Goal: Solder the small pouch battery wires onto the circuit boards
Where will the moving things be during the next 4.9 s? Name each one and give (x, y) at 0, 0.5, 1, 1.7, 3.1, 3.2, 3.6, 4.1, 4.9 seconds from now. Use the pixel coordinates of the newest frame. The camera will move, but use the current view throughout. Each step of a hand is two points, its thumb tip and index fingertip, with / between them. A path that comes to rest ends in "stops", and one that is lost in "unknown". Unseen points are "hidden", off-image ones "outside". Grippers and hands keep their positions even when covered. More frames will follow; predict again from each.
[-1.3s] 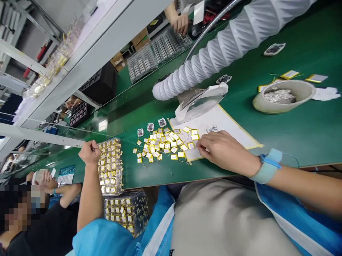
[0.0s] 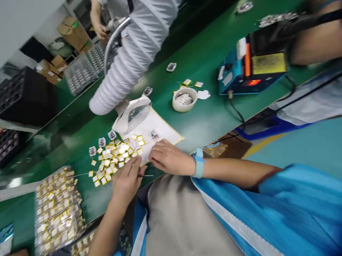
soldering iron with dark blue handle: hidden (332, 5) outside (188, 135) (186, 140) (186, 140) (187, 140) (187, 137) (179, 140)
metal tweezers: (141, 176) (139, 154) (140, 147) (149, 145) (151, 144) (151, 143) (151, 143) (139, 146) (143, 148)
thin solder wire: (88, 174) hidden hidden (99, 162) (97, 165) (97, 165) (97, 166) (90, 168) (89, 168)
left hand: (140, 169)/(138, 161) (144, 147)/(145, 144) (142, 142)/(144, 138) (147, 142)/(150, 138) (149, 142)/(150, 139) (150, 141)/(150, 138) (150, 141)/(151, 138) (141, 143)/(144, 138) (154, 146)/(152, 144)
right hand: (150, 159)/(152, 162) (268, 52)/(251, 57) outside/(328, 38) (170, 132)/(175, 130) (164, 135)/(169, 134) (164, 135)/(168, 134) (164, 135)/(169, 134) (167, 133)/(174, 130) (157, 140)/(160, 133)

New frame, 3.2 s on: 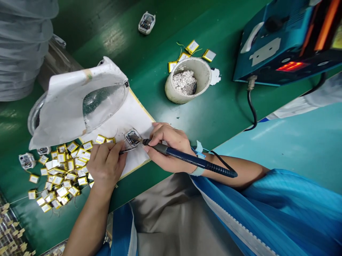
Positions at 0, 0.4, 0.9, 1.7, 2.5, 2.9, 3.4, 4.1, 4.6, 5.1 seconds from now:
soldering iron with dark blue handle: (179, 154) (179, 154) (183, 154) (169, 155) (178, 153) (179, 156) (181, 157) (178, 159) (179, 156) (181, 155)
metal tweezers: (125, 151) (125, 150) (105, 158) (107, 176) (90, 160) (90, 150) (91, 152) (97, 149) (101, 153) (103, 152)
thin solder wire: (27, 197) (27, 196) (15, 199) (19, 193) stops
left hand: (123, 146)/(124, 143) (123, 145)/(124, 142) (109, 153)/(113, 144) (128, 167)/(125, 166) (102, 152)/(105, 141) (112, 139)/(107, 136) (117, 139)/(112, 137) (122, 139)/(119, 138) (121, 147)/(118, 146) (122, 147)/(119, 145)
right hand: (145, 145)/(154, 148) (145, 145)/(154, 147) (152, 148)/(166, 147) (134, 169)/(140, 151) (148, 142)/(158, 144) (148, 143)/(158, 145) (149, 143)/(158, 146) (148, 146)/(157, 149) (149, 143)/(158, 146) (149, 144)/(158, 145)

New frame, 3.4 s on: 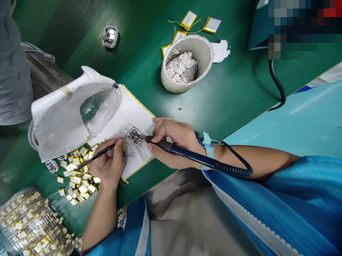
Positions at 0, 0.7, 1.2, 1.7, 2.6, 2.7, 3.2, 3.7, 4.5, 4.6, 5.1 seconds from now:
metal tweezers: (97, 156) (102, 152) (106, 156) (107, 155) (101, 152) (101, 152) (92, 157) (103, 161) (114, 185) (114, 185) (108, 175)
left hand: (120, 140)/(115, 139) (124, 140)/(121, 139) (124, 148)/(120, 148) (125, 148)/(121, 147) (122, 139)/(120, 138) (122, 139)/(120, 139) (114, 148)/(109, 145) (120, 150)/(118, 147) (124, 165)/(129, 162) (124, 164)/(129, 161) (126, 157)/(125, 158)

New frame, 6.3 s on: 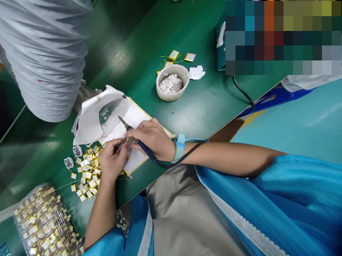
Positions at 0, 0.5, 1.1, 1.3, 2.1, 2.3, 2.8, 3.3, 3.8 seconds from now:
soldering iron with dark blue handle: (142, 144) (145, 141) (145, 141) (145, 142) (145, 142) (147, 139) (171, 144) (170, 137) (171, 135)
metal tweezers: (117, 148) (117, 149) (118, 149) (118, 149) (119, 149) (120, 147) (101, 155) (114, 154) (113, 148)
left hand: (125, 143)/(124, 140) (123, 145)/(123, 140) (125, 145)/(124, 143) (124, 145)/(123, 142) (125, 145)/(124, 142) (123, 145)/(123, 141) (111, 151)/(114, 141) (129, 150)/(129, 147) (128, 146)/(125, 144)
right hand: (130, 141)/(126, 137) (130, 137)/(127, 135) (129, 138)/(126, 135) (130, 136)/(127, 135) (135, 135)/(128, 134) (137, 134)/(129, 131) (148, 147)/(139, 135) (147, 136)/(148, 131) (148, 133)/(151, 128)

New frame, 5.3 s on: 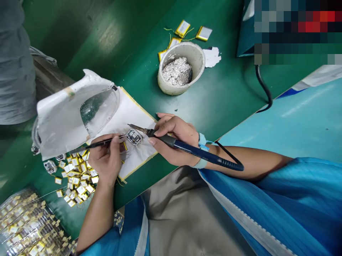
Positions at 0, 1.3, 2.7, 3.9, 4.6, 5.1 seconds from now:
soldering iron with dark blue handle: (182, 145) (179, 148) (163, 248) (152, 204) (223, 136) (183, 146)
metal tweezers: (103, 143) (26, 167) (70, 210) (134, 202) (125, 152) (129, 152)
thin solder wire: (50, 193) (50, 193) (50, 193) (46, 239) (61, 212) (62, 208)
circuit board in white casing: hidden (29, 161) (135, 138) stops
yellow-edged pouch battery: (122, 147) (20, 162) stops
left hand: (115, 138)/(111, 137) (32, 164)/(24, 161) (65, 194)/(71, 188) (129, 198)/(133, 195) (122, 149)/(125, 145) (126, 148)/(127, 143)
right hand: (148, 139)/(159, 138) (146, 139)/(152, 137) (133, 217)/outside (138, 204)/(131, 203) (194, 128)/(186, 120) (145, 141)/(154, 141)

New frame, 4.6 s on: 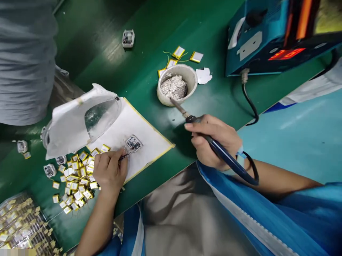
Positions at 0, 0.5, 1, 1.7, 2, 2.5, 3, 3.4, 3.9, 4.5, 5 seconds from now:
soldering iron with dark blue handle: (213, 144) (178, 152) (176, 155) (175, 156) (182, 152) (182, 156) (181, 153) (178, 151) (181, 154) (177, 157) (179, 156)
metal tweezers: (124, 156) (127, 157) (129, 157) (128, 157) (139, 175) (96, 159) (108, 156) (101, 154) (113, 163) (110, 161) (109, 162)
thin solder wire: (56, 215) (59, 208) (59, 207) (58, 209) (51, 213) (49, 213) (49, 213) hidden hidden hidden hidden
yellow-edged pouch battery: hidden hidden hidden hidden (114, 158) (114, 158) (122, 151) (123, 152) hidden hidden hidden
left hand: (121, 154)/(124, 150) (125, 154)/(126, 149) (125, 153)/(126, 149) (126, 152)/(126, 149) (133, 170)/(132, 165) (105, 153)/(101, 149) (119, 147)/(116, 147) (110, 150)/(109, 142) (128, 150)/(126, 150) (126, 148)/(123, 147) (125, 149)/(122, 148)
right hand: (188, 136)/(181, 129) (143, 147)/(152, 147) (143, 148)/(150, 149) (143, 150)/(150, 151) (147, 147)/(157, 146) (145, 149)/(155, 148) (145, 147)/(155, 145) (146, 145)/(153, 145) (147, 146)/(155, 148) stops

